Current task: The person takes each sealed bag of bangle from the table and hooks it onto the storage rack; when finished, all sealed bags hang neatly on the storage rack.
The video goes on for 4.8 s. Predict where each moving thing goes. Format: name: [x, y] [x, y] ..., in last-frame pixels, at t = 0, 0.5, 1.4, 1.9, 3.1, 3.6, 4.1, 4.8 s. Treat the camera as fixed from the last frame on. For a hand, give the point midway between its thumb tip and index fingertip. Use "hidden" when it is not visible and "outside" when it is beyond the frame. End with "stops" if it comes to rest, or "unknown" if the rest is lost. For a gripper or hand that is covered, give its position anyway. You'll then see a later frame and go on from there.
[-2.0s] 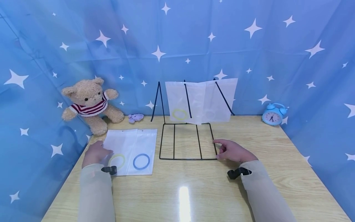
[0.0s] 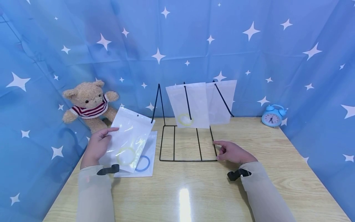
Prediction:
sealed white bag with yellow bangle: [128, 139] [135, 137] [140, 141] [140, 140] [141, 140] [143, 139] [145, 137] [149, 130]
left hand: [117, 132] [121, 131] [127, 134] [125, 135] [123, 136] [127, 134] [132, 132] [136, 129]

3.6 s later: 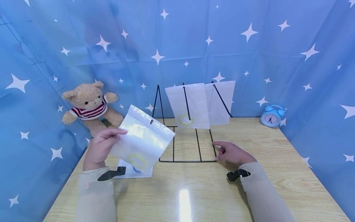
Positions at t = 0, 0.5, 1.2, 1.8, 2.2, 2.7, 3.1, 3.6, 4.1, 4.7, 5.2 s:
sealed white bag with yellow bangle: [143, 140] [144, 137] [149, 131] [156, 131] [156, 132] [156, 133] [155, 133] [155, 131] [156, 125] [156, 118] [155, 115]
left hand: [126, 135] [131, 133] [135, 130] [140, 133] [145, 139] [148, 144] [148, 144] [148, 142] [149, 139] [148, 134] [148, 132]

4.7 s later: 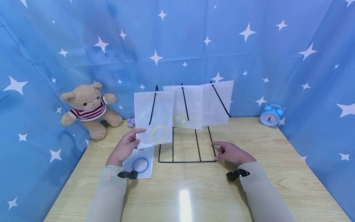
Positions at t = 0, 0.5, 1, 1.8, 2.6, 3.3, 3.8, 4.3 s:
sealed white bag with yellow bangle: [155, 119] [154, 115] [152, 113] [157, 111] stops
left hand: [147, 135] [147, 132] [145, 133] [134, 137] [125, 148] [130, 148] [131, 149] [133, 154]

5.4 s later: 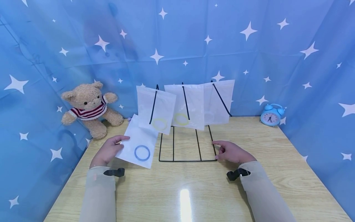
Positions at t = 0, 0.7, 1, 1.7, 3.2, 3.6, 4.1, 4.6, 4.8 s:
sealed white bag with blue bangle: [139, 141] [134, 129] [129, 122] [119, 116] [130, 120] [134, 121] [149, 128] [164, 141] [170, 144]
left hand: [131, 142] [125, 133] [121, 129] [108, 127] [118, 129] [120, 129] [133, 132] [147, 139] [153, 140]

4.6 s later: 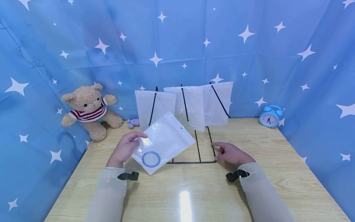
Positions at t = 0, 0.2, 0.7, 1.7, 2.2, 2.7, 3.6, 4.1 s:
sealed white bag with blue bangle: [163, 142] [169, 145] [173, 145] [173, 138] [173, 135] [172, 129] [175, 125] [174, 124]
left hand: [146, 140] [152, 142] [154, 143] [153, 139] [154, 137] [155, 135] [159, 139] [161, 137]

